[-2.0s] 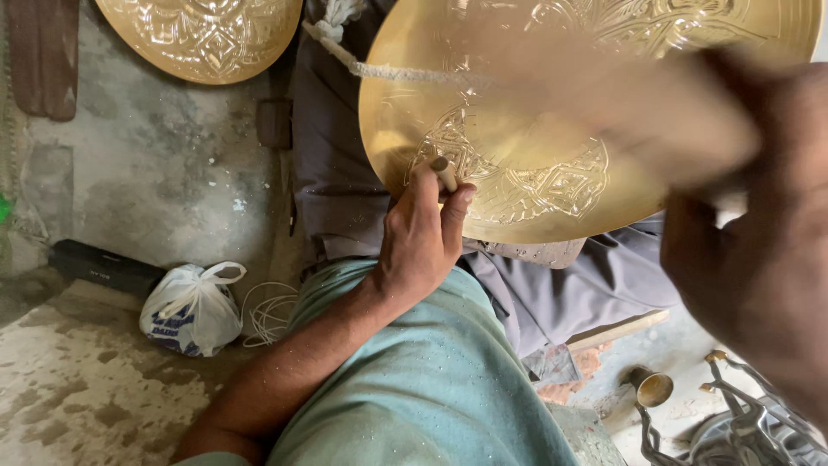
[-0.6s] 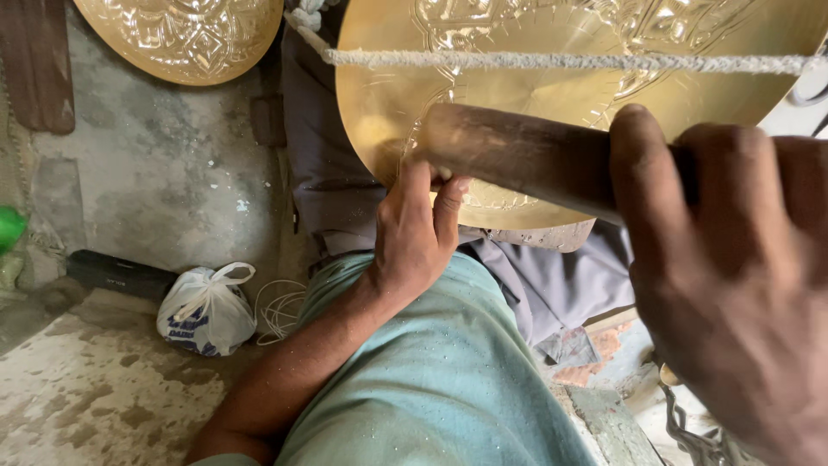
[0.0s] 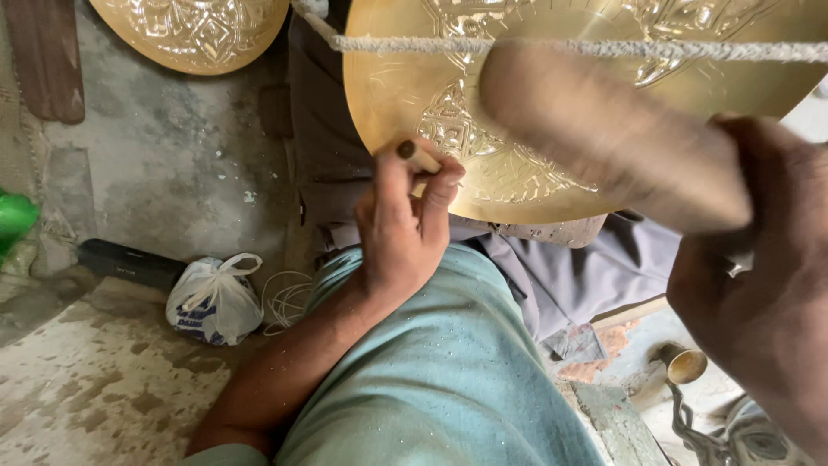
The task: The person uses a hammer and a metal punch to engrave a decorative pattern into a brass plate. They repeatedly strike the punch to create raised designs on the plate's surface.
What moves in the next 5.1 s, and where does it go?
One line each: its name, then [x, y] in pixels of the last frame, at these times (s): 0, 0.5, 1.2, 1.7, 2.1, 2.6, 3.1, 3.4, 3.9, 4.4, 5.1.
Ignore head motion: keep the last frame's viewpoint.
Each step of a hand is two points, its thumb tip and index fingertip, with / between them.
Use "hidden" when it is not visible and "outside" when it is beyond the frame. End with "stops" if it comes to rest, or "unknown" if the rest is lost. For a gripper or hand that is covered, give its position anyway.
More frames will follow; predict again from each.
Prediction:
wooden mallet stick: [699, 175] [669, 130] [670, 119] [657, 128] [671, 118] [650, 124] [714, 80] [761, 82] [656, 127] [643, 128] [694, 111]
small engraving punch: [420, 159] [438, 153] [445, 152] [451, 160] [448, 151] [452, 158] [450, 147] [449, 149] [450, 154] [452, 158] [449, 149]
left hand: [453, 168]/[431, 151] [466, 166]/[446, 152] [472, 167]/[449, 154] [473, 167]/[449, 148] [474, 167]/[451, 156] [473, 166]/[450, 150] [473, 166]/[451, 153] [471, 167]/[450, 149] [473, 165]/[452, 148] [474, 166]/[450, 144] [473, 166]/[452, 151]
right hand: [707, 214]/[731, 123] [705, 161]/[701, 61] [729, 136]/[688, 47] [705, 154]/[684, 53] [710, 147]/[693, 54] [714, 153]/[665, 67] [708, 146]/[714, 21] [724, 154]/[712, 32] [733, 163]/[666, 57] [731, 144]/[653, 60] [706, 173]/[715, 53]

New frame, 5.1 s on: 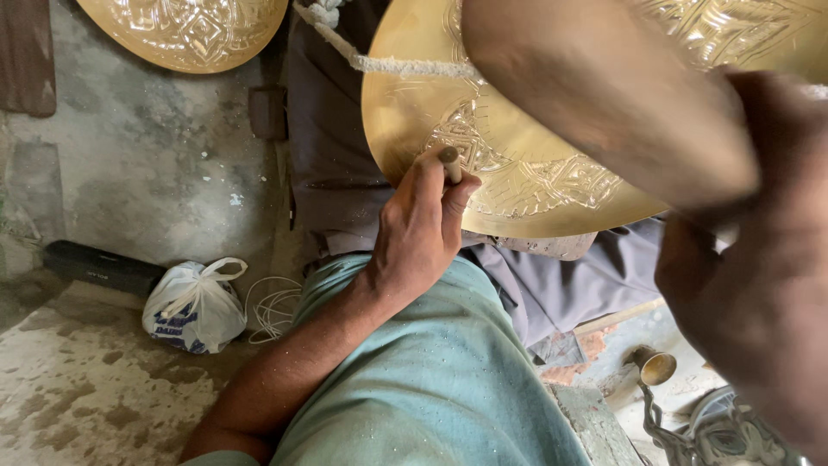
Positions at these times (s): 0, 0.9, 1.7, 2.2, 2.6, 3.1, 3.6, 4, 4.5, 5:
wooden mallet stick: [692, 149] [691, 174] [681, 283] [667, 281] [668, 278] [732, 280] [682, 145] [655, 178] [651, 168] [641, 171]
small engraving punch: [452, 166] [455, 167] [254, 166] [278, 173] [385, 163] [429, 159] [437, 156] [442, 160] [446, 165] [448, 167]
left hand: [474, 183]/[454, 167] [470, 185]/[456, 154] [271, 163]/[245, 145] [293, 177]/[274, 155] [407, 181]/[387, 148] [456, 166]/[436, 151] [461, 168]/[441, 147] [466, 173]/[442, 159] [468, 177]/[443, 173] [469, 180]/[445, 167]
right hand: [700, 205]/[715, 99] [710, 217]/[714, 124] [645, 262]/[659, 262] [638, 262]/[646, 267] [638, 261]/[645, 268] [680, 273]/[712, 262] [688, 200]/[724, 92] [687, 172]/[670, 85] [698, 185]/[674, 94] [699, 201]/[671, 100]

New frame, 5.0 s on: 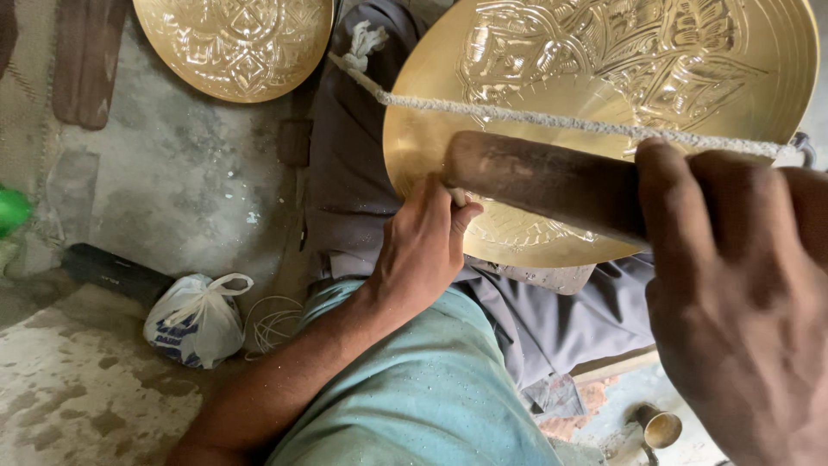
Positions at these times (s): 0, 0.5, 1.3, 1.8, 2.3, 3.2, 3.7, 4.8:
wooden mallet stick: [634, 201] [634, 205] [641, 204] [633, 218] [641, 209] [654, 181] [638, 206] [640, 209]
right hand: [688, 231]/[657, 138] [686, 225]/[668, 160] [686, 262]/[664, 166] [681, 244]/[668, 176] [674, 235]/[662, 145] [682, 230]/[656, 158] [690, 238]/[672, 148] [690, 248]/[695, 154]

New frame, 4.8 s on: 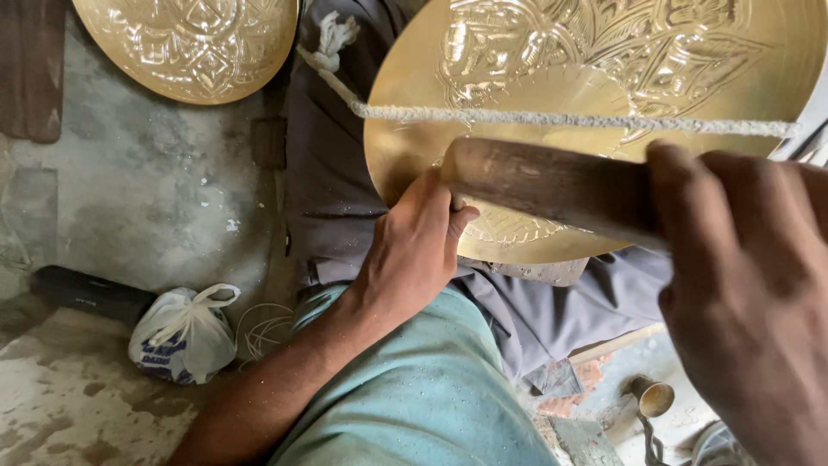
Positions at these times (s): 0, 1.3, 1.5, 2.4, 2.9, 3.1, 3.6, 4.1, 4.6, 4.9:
wooden mallet stick: [640, 203] [685, 249] [677, 239] [629, 217] [637, 214] [636, 212] [644, 198] [639, 212] [632, 211] [663, 186]
small engraving punch: [457, 201] [438, 195] [439, 196] [441, 204] [444, 201] [446, 200] [446, 192] [448, 197] [447, 203] [444, 186]
right hand: [694, 242]/[700, 144] [713, 293]/[733, 196] [716, 265]/[737, 176] [668, 231]/[660, 141] [672, 232]/[658, 138] [686, 241]/[666, 146] [677, 251]/[659, 162] [680, 211]/[680, 144] [681, 232]/[682, 146] [670, 226]/[661, 146]

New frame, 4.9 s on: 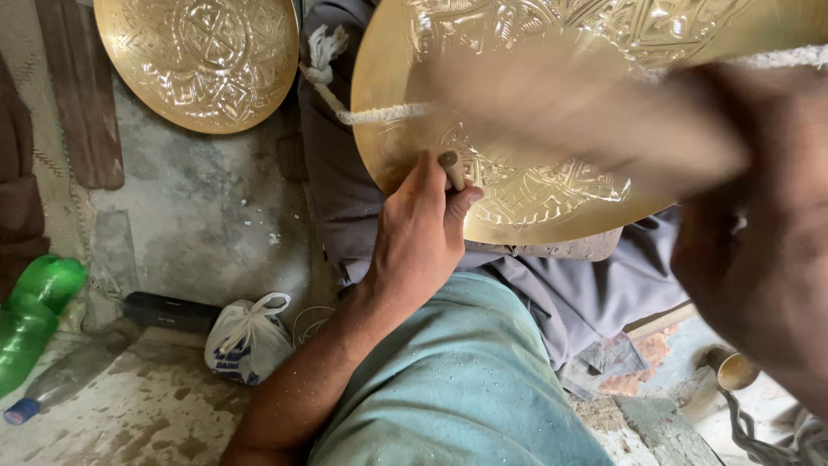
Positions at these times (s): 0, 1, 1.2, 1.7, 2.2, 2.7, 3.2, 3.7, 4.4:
wooden mallet stick: [679, 136] [655, 163] [710, 114] [705, 130] [708, 141] [641, 149] [645, 155] [676, 165] [665, 142]
small engraving punch: [453, 171] [459, 175] [456, 172] [458, 171] [459, 172] [458, 178] [458, 174] [440, 180] [435, 176]
left hand: [481, 190]/[454, 181] [483, 189]/[455, 182] [480, 190]/[456, 169] [480, 192]/[456, 168] [481, 190]/[454, 178] [478, 190]/[454, 170] [476, 188]/[450, 170] [468, 187]/[438, 175] [458, 188]/[443, 178]
right hand: [695, 178]/[666, 93] [716, 187]/[665, 101] [715, 178]/[725, 41] [717, 176]/[718, 64] [728, 181]/[675, 104] [713, 159]/[668, 53] [714, 185]/[653, 99] [731, 178]/[713, 62] [683, 184]/[666, 78]

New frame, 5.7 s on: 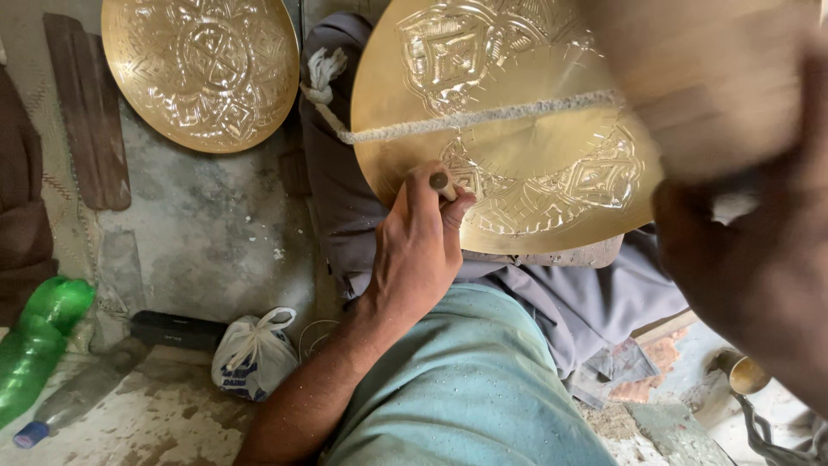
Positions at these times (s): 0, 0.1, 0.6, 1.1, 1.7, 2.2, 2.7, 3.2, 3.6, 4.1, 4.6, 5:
wooden mallet stick: [731, 104] [640, 160] [667, 124] [680, 136] [676, 125] [668, 151] [639, 167] [812, 232] [728, 266] [735, 255] [786, 209] [803, 181]
small engraving punch: [445, 188] [449, 194] [444, 187] [440, 189] [446, 185] [449, 191] [372, 196] [283, 201] [384, 190] [520, 166] [533, 174] [537, 177]
left hand: [469, 199]/[446, 179] [472, 200]/[448, 185] [470, 196]/[443, 176] [468, 201]/[442, 179] [474, 202]/[446, 185] [473, 201]/[449, 180] [472, 200]/[444, 191] [319, 199]/[282, 188] [413, 202]/[389, 177] [528, 195]/[521, 159] [533, 197]/[534, 165] [535, 200]/[542, 160]
right hand: [697, 169]/[672, 85] [685, 158]/[663, 88] [696, 158]/[650, 81] [690, 171]/[656, 93] [663, 164]/[620, 84] [673, 174]/[674, 85] [692, 210]/[665, 92] [742, 254]/[802, 234] [686, 256]/[707, 247] [682, 258]/[715, 251] [764, 214]/[759, 177] [753, 203]/[813, 157]

